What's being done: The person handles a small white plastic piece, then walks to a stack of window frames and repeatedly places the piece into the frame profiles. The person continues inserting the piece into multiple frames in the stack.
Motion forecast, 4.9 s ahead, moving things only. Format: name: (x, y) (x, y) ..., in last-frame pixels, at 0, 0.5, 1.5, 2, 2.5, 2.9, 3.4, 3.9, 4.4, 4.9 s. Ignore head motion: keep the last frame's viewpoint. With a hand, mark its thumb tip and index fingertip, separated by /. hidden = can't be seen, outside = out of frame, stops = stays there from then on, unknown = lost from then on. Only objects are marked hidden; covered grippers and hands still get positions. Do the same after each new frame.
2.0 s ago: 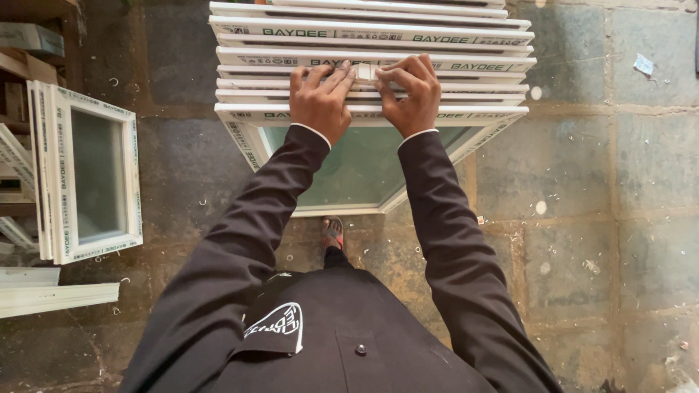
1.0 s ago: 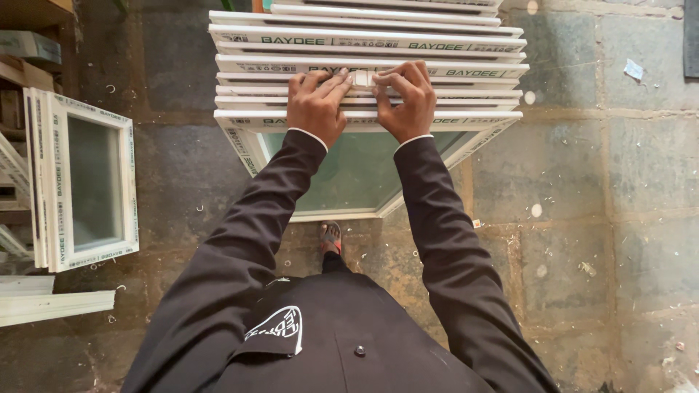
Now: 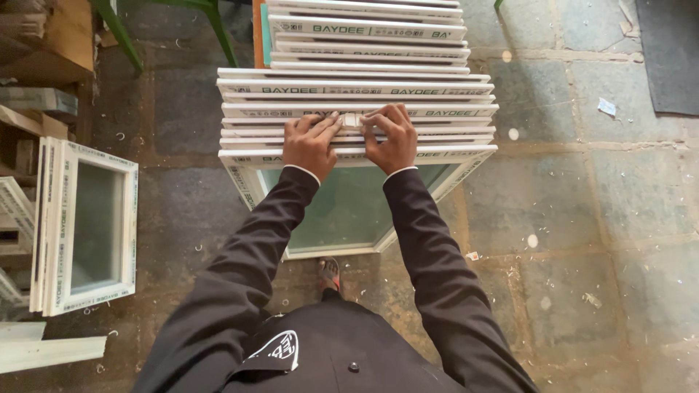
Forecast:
right hand: (365, 125)/(364, 122) (359, 130)/(368, 123) (363, 121)/(367, 116) (364, 118)/(366, 113) (372, 120)/(368, 110) (374, 119)/(371, 111) (375, 124)/(373, 114) (372, 122)/(363, 109) (377, 125)/(358, 108) (384, 126)/(358, 108)

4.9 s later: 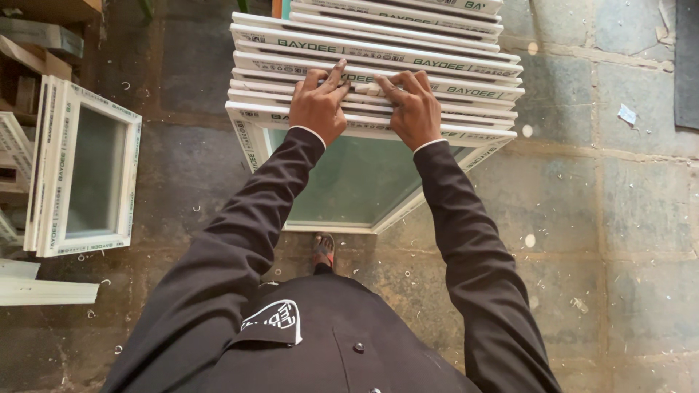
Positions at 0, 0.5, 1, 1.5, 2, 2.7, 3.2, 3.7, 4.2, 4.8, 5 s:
left hand: (335, 103)/(346, 86) (333, 102)/(346, 81) (347, 95)/(348, 92) (350, 95)/(348, 95) (352, 98)/(351, 96) (353, 98)/(354, 94) (352, 99)/(353, 93) (350, 99)/(352, 93) (349, 97)/(349, 93) stops
right hand: (401, 99)/(376, 77) (402, 93)/(377, 79) (394, 98)/(369, 80) (392, 101)/(366, 81) (388, 92)/(378, 87) (387, 94)/(378, 89) (396, 91)/(386, 89) (401, 96)/(385, 90) (401, 98)/(396, 84) (416, 99)/(401, 89) (430, 99)/(417, 87)

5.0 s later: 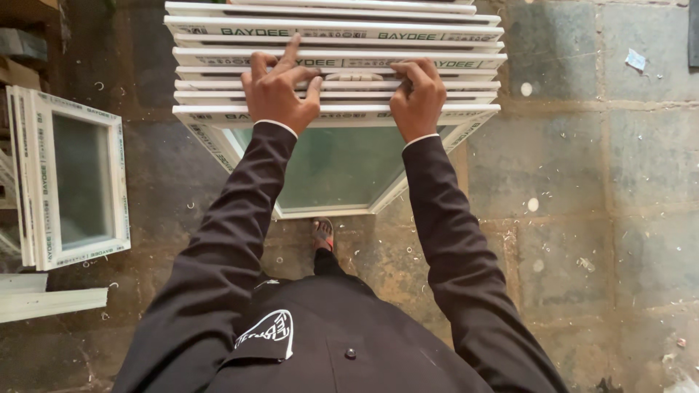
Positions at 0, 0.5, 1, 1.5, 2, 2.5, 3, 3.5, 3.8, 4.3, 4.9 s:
small white ribbed plastic piece: (353, 79) (354, 80) (357, 79) (356, 77) (355, 76) (352, 77) (305, 102) (239, 111) (231, 90) (233, 94) (247, 79)
small white ribbed plastic piece: (353, 75) (354, 77) (357, 73) (356, 69) (355, 68) (352, 73) (304, 96) (238, 105) (231, 84) (232, 88) (156, 67)
left hand: (316, 84)/(313, 81) (325, 88)/(313, 89) (334, 84)/(323, 85) (327, 84)/(320, 89) (329, 83)/(320, 88) (327, 83)/(324, 72) (288, 111)/(282, 101) (217, 104)/(214, 92) (212, 102)/(205, 92) (212, 102)/(206, 93) (132, 73)/(126, 81)
right hand: (409, 82)/(393, 70) (395, 85)/(386, 83) (387, 87)/(388, 84) (377, 82)/(387, 79) (377, 78)/(381, 57) (377, 80)/(377, 75) (336, 102)/(334, 94) (267, 85)/(259, 81) (263, 93)/(255, 82) (253, 97)/(246, 79) (261, 88)/(263, 88)

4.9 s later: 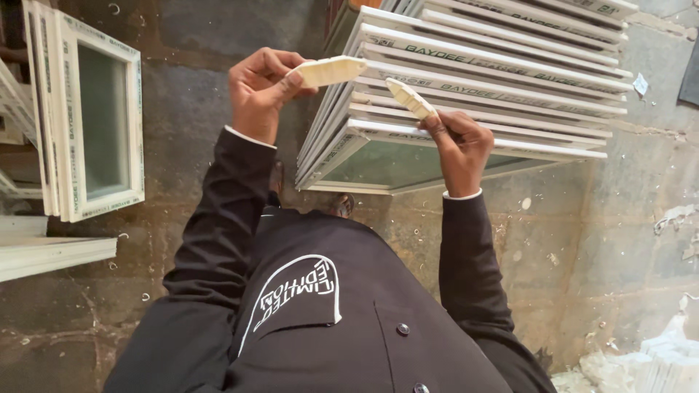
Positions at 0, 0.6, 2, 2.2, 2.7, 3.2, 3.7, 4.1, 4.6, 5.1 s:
small white ribbed plastic piece: (412, 100) (388, 117) (385, 123) (385, 121) (386, 119) (384, 122) (383, 124) (384, 126) (379, 128) (385, 127)
small white ribbed plastic piece: (328, 72) (268, 117) (331, 112) (331, 110) (333, 112) (332, 115) (328, 122) (329, 124) (321, 128) (328, 129)
left hand: (298, 73)/(288, 80) (282, 84)/(267, 94) (366, 132)/(364, 109) (366, 132)/(363, 110) (365, 128)/(363, 107) (365, 130)/(363, 109) (365, 133)/(360, 109) stops
right hand: (428, 116)/(426, 114) (413, 124)/(409, 109) (400, 137)/(406, 117) (403, 135)/(407, 114) (403, 130)/(407, 113) (404, 131)/(407, 116) (402, 131)/(405, 116) (402, 136)/(407, 122) (402, 139)/(410, 125) (404, 144)/(414, 130)

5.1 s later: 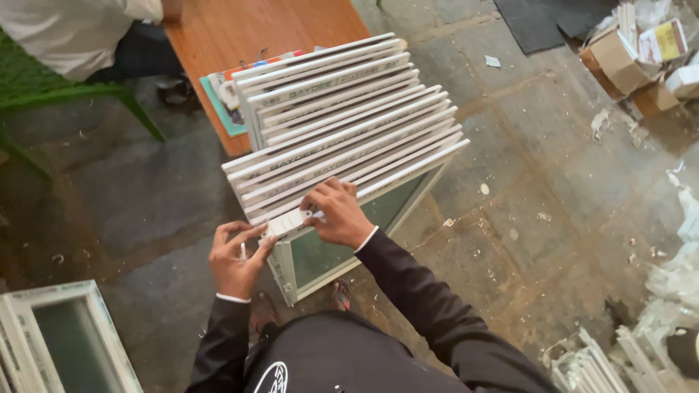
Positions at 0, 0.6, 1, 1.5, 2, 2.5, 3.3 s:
small white ribbed plastic piece: (286, 223) (312, 224) (373, 246) (381, 318) (393, 353) (502, 321) (507, 250)
small white ribbed plastic piece: (242, 251) (270, 256) (334, 266) (348, 319) (364, 365) (507, 315) (489, 147)
left hand: (272, 238)/(261, 225) (291, 232)/(286, 225) (356, 250)/(355, 240) (364, 318)/(370, 314) (373, 359)/(383, 358) (508, 313)/(521, 309) (495, 150)/(498, 148)
right hand: (309, 225)/(307, 212) (334, 222)/(334, 211) (389, 245)/(391, 238) (389, 332)/(386, 327) (395, 354)/(395, 346) (491, 321)/(487, 320) (514, 257)/(512, 255)

